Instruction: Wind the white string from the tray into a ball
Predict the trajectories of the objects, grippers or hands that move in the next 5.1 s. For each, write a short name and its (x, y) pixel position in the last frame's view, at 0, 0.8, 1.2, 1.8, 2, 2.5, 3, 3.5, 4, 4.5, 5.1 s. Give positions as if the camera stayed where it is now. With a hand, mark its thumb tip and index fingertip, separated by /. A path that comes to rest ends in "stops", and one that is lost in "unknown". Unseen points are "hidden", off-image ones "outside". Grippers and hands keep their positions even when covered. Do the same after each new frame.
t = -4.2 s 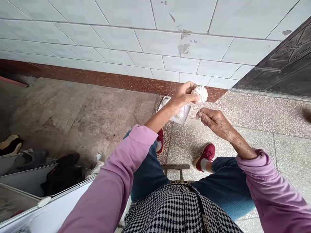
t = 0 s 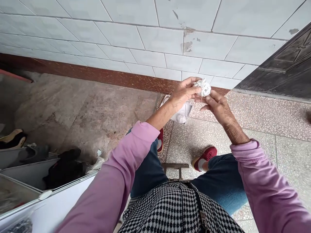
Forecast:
white string ball: (203, 88) (208, 93) (211, 103) (211, 106) (206, 92) (208, 108) (142, 47) (139, 55) (205, 91) (202, 95) (212, 101)
left hand: (203, 87)/(202, 80) (205, 98)/(202, 90) (209, 107)/(212, 98) (207, 111)/(211, 98) (204, 99)/(206, 89) (203, 111)/(211, 104) (142, 45)/(145, 49) (139, 58)/(138, 56) (206, 94)/(206, 87) (200, 102)/(204, 92) (208, 107)/(213, 95)
right hand: (204, 94)/(199, 91) (200, 109)/(203, 117) (214, 97)/(216, 108) (215, 98)/(218, 109) (200, 108)/(204, 116) (215, 99)/(219, 108) (224, 100)/(227, 104) (231, 106)/(234, 108) (205, 93)/(200, 97) (211, 98)/(210, 107) (214, 92)/(217, 103)

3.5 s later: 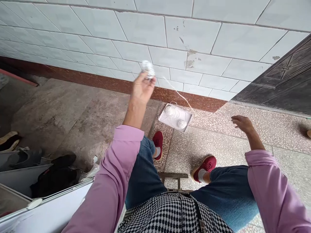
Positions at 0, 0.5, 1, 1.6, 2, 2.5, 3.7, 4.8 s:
white string ball: (148, 69) (205, 102) (202, 106) (211, 111) (209, 112) (201, 99) (212, 118) (205, 117)
left hand: (148, 72)/(147, 70) (206, 104)/(206, 98) (200, 111)/(204, 103) (208, 116)/(212, 106) (212, 117)/(211, 108) (205, 100)/(201, 98) (213, 118)/(209, 117) (203, 121)/(207, 114)
right hand: (229, 116)/(231, 118) (205, 103)/(201, 107) (210, 108)/(210, 116) (213, 103)/(216, 113) (213, 104)/(216, 111) (196, 117)/(201, 124) (215, 107)/(222, 116) (211, 111)/(214, 118)

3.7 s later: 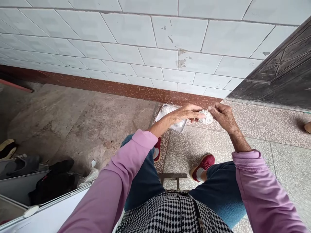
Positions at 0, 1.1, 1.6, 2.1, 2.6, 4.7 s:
white string ball: (206, 117) (199, 117) (176, 84) (195, 98) (197, 101) (149, 78)
left hand: (206, 117)/(203, 117) (197, 120)/(201, 113) (178, 85)/(174, 79) (197, 102)/(197, 94) (200, 102)/(200, 99) (151, 78)/(146, 74)
right hand: (208, 106)/(216, 115) (203, 110)/(207, 117) (203, 111)/(204, 117) (206, 105)/(203, 102) (198, 109)/(195, 115) (223, 112)/(223, 115)

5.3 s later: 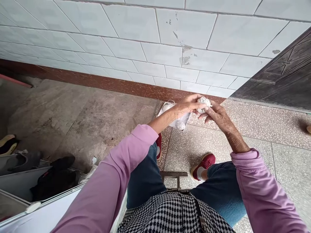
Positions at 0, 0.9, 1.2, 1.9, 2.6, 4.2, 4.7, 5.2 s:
white string ball: (204, 105) (204, 102) (205, 110) (206, 112) (209, 112) (208, 110) (150, 68) (143, 72)
left hand: (208, 106)/(206, 102) (206, 105)/(204, 97) (208, 112)/(207, 106) (207, 115)/(207, 105) (208, 113)/(209, 107) (210, 110)/(207, 107) (149, 65)/(148, 63) (141, 69)/(139, 69)
right hand: (204, 107)/(200, 101) (198, 113)/(201, 117) (216, 102)/(214, 110) (220, 103)/(221, 113) (215, 103)/(218, 113) (211, 105)/(214, 115) (226, 106)/(226, 112) (243, 120)/(251, 127)

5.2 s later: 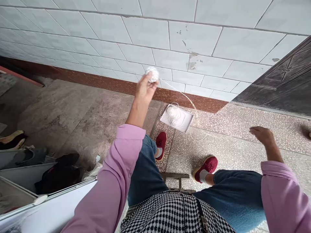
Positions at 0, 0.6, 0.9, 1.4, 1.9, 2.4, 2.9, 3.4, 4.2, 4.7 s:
white string ball: (153, 74) (204, 95) (211, 118) (206, 100) (216, 112) (211, 115) (207, 99) (158, 76) (184, 91) (204, 101)
left hand: (150, 72)/(149, 71) (208, 98)/(204, 91) (216, 118)/(215, 116) (209, 98)/(203, 95) (215, 115)/(214, 106) (209, 121)/(209, 110) (207, 105)/(204, 96) (162, 78)/(156, 74) (186, 93)/(182, 87) (207, 104)/(204, 97)
right hand: (245, 122)/(253, 130) (199, 111)/(193, 114) (229, 102)/(226, 114) (202, 114)/(202, 119) (218, 107)/(219, 115) (221, 107)/(220, 115) (205, 115)/(206, 123) (247, 113)/(246, 117) (233, 116)/(233, 114) (210, 111)/(210, 118)

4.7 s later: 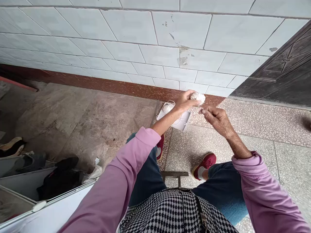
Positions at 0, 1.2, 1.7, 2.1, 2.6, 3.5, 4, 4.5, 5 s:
white string ball: (198, 98) (205, 104) (204, 104) (205, 107) (197, 107) (197, 121) (198, 124) (197, 118) (198, 124)
left hand: (201, 102)/(198, 94) (205, 107)/(199, 100) (206, 104)/(205, 101) (207, 112)/(200, 103) (198, 111)/(199, 106) (194, 123)/(207, 112) (195, 127)/(203, 121) (195, 119)/(200, 114) (195, 129)/(203, 123)
right hand: (202, 110)/(204, 117) (203, 108)/(210, 114) (204, 112)/(205, 114) (201, 112)/(206, 123) (200, 115)/(202, 121) (213, 115)/(212, 120) (212, 109)/(211, 116) (202, 114)/(201, 113) (205, 116)/(207, 122)

